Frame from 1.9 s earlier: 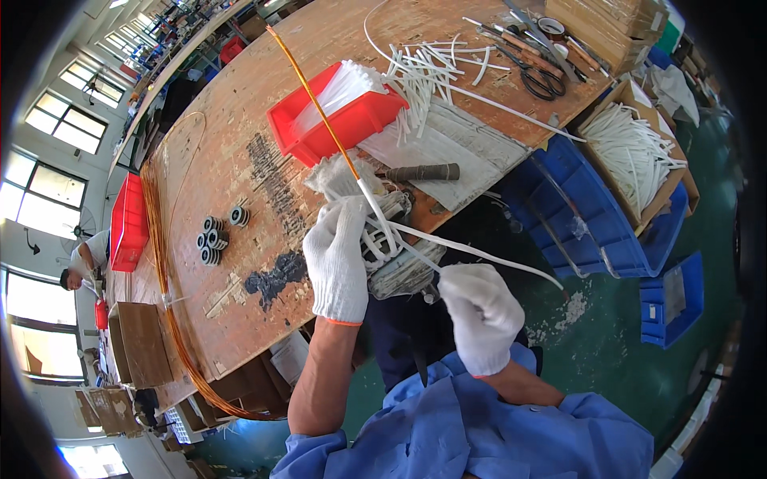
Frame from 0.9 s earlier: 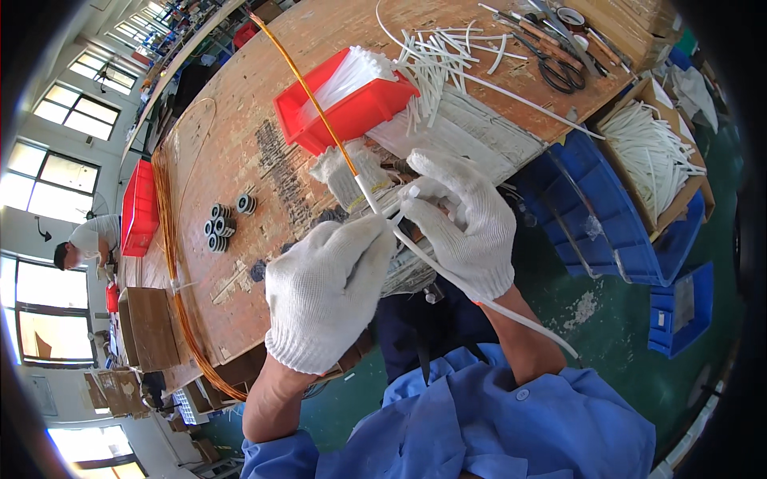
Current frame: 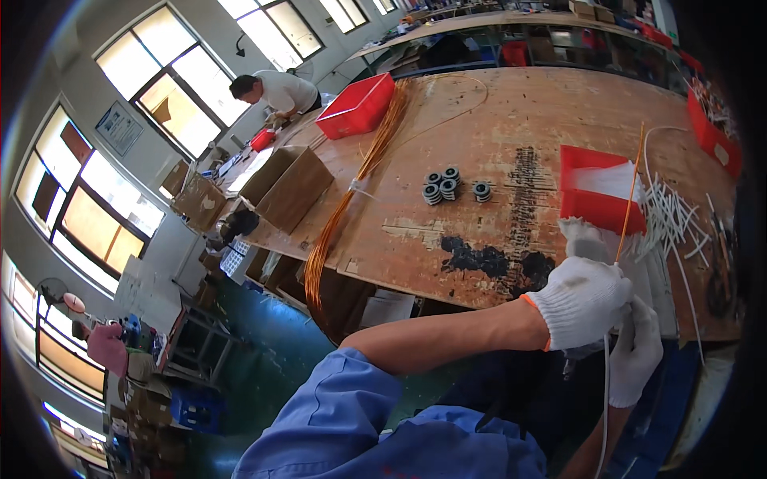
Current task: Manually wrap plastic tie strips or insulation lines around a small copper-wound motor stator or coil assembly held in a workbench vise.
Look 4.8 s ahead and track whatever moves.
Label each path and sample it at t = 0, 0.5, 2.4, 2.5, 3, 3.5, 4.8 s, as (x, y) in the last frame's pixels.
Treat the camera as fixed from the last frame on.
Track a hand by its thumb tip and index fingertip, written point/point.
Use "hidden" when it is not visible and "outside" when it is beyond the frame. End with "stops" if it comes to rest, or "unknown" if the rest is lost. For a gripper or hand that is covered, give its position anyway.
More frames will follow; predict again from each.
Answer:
ring core wound with white-sleeved copper wire: (583, 304) (583, 304) (583, 304) (583, 304) (583, 304) (583, 304) (560, 299)
white plastic zip tie: hidden hidden (622, 280) (639, 287) (642, 304) (630, 284) (610, 209)
left hand: (614, 310)/(607, 303) (613, 318)/(610, 300) (584, 328)/(595, 290) (588, 327)/(597, 289) (590, 320)/(595, 296) (590, 321)/(593, 294) (560, 305)/(584, 282)
right hand: (630, 316)/(634, 294) (662, 309)/(663, 307) (599, 305)/(601, 298) (600, 297)/(601, 297) (632, 306)/(611, 322) (624, 298)/(611, 328) (581, 382)/(605, 354)

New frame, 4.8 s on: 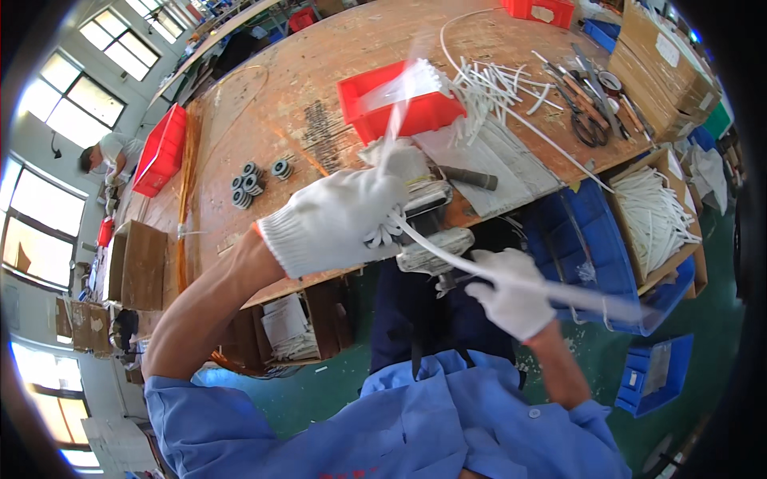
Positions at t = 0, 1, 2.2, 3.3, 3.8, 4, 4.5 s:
ring core wound with white-sleeved copper wire: (383, 230) (249, 179) (279, 117) stops
white plastic zip tie: (399, 114) (225, 147) (275, 104) stops
stacked dark ring core: (284, 167) (284, 167) (287, 177) (422, 212) stops
metal vise handle: (461, 279) (425, 275) hidden (473, 266) (446, 281) (443, 273) (429, 277)
left hand: (389, 235)/(400, 199) (273, 188)/(246, 186) (296, 176)/(286, 179) (426, 230)/(406, 205) (418, 233)/(403, 208) (414, 233)/(401, 207) (420, 231)/(405, 202)
right hand: (474, 284)/(481, 247) (479, 129)/(464, 139) (372, 241)/(367, 225) (440, 293)/(441, 258) (458, 289)/(463, 257) (422, 305)/(429, 262) (408, 309)/(404, 279)

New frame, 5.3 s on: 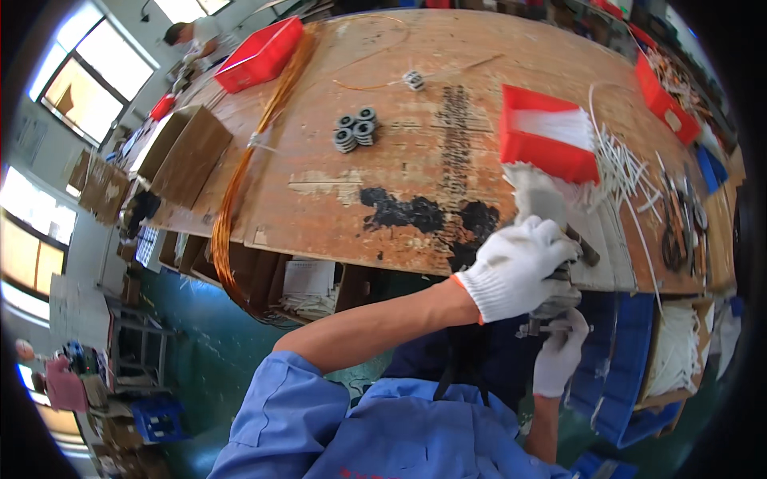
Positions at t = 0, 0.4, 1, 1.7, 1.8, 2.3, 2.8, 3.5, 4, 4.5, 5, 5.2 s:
long white-sleeved copper wire: (614, 174) (614, 174) (602, 149) hidden hidden (563, 367) (478, 366) (463, 308) (465, 314) (462, 320) stops
left hand: (558, 285)/(570, 251) (427, 209)/(426, 202) (398, 187)/(395, 183) (601, 391)/(596, 384) (625, 399)/(622, 386) (677, 311)/(673, 321) (485, 235)/(504, 244) (461, 161)/(452, 143) (462, 164)/(453, 145) (462, 164)/(448, 142) (462, 169)/(451, 146) (465, 170)/(450, 147)
right hand: (562, 334)/(570, 315) (583, 367)/(597, 351) (649, 230)/(650, 233) unknown

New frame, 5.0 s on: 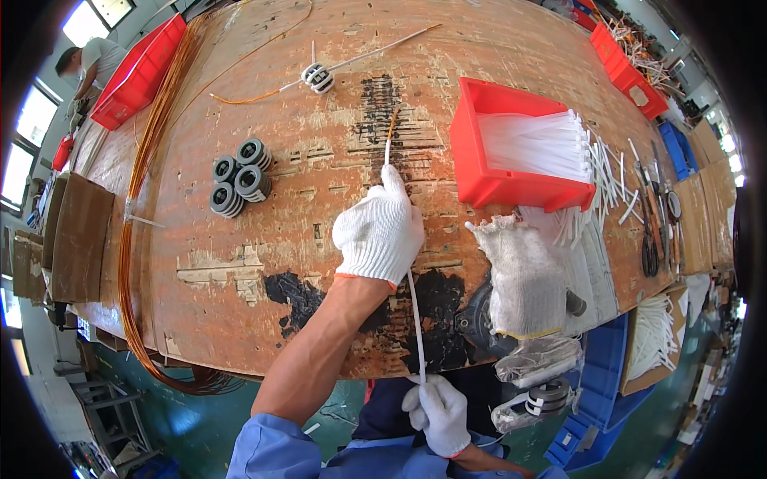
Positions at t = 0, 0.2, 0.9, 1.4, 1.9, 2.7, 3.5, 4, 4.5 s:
long white-sleeved copper wire: (422, 374) (423, 376) (402, 372) (405, 373) (451, 422) (544, 469) (534, 460) (547, 407) (548, 414)
left hand: (401, 210)/(379, 174) (405, 210)/(379, 176) (401, 204)/(381, 180) (401, 198)/(383, 193) (447, 385)/(459, 352) (535, 445)/(543, 431) (528, 420)/(528, 402) (486, 334)/(525, 330) (393, 390)/(415, 372)
right hand: (425, 384)/(409, 382) (422, 385)/(406, 385) (400, 380)/(383, 386) (397, 377)/(390, 376) (445, 424)/(433, 413) (552, 466)/(538, 471) (541, 461)/(524, 466) (551, 414)/(525, 419) (548, 428)/(528, 435)

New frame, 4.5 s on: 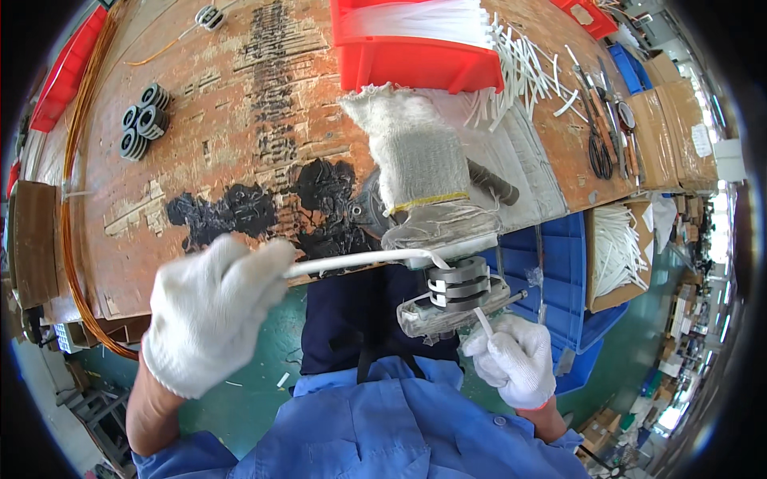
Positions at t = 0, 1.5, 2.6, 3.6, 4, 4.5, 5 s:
long white-sleeved copper wire: (477, 311) (421, 346) (190, 333) (462, 279) (467, 317) (439, 352) (439, 358)
left hand: (267, 283)/(278, 254) (445, 298)/(434, 221) (444, 285)/(433, 222) (432, 278)/(429, 227) (421, 282)/(420, 211) (416, 256)/(438, 222) (423, 246)/(439, 216)
right hand: (491, 336)/(467, 345) (510, 371)/(513, 360) (453, 209)/(473, 217) (487, 375)/(486, 367) (469, 326)/(435, 347) (431, 381)/(406, 401) (422, 403)/(400, 407)

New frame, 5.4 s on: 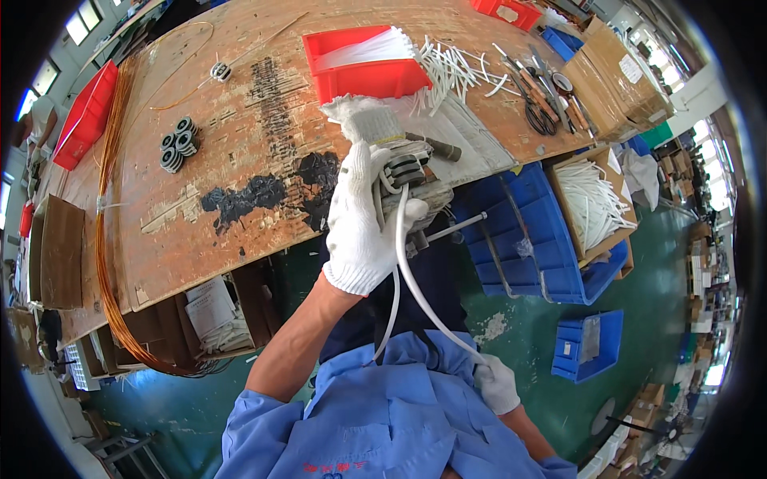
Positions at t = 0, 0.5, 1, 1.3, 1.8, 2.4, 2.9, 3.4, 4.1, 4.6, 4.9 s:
long white-sleeved copper wire: (419, 299) (270, 107) (159, 140) (168, 107) (210, 114) (253, 78) (435, 266) (428, 251) (549, 275) (260, 105) (317, 53)
left hand: (417, 207)/(369, 142) (388, 167)/(366, 131) (385, 170)/(367, 128) (384, 163)/(369, 126) (376, 166)/(379, 149) (380, 157)/(389, 157) (391, 173)/(389, 163) (387, 172)/(389, 161) (523, 294)/(490, 276) (417, 53)/(400, 87) outside
right hand: (482, 368)/(474, 364) (474, 79)/(453, 95) (368, 70)/(362, 94) (384, 38)/(370, 56) (385, 139)/(395, 147) (394, 256)/(395, 262) (491, 343)/(488, 334) (437, 281)/(429, 310) (699, 179)/(700, 155) (397, 1)/(381, 45) (329, 85)/(326, 113)

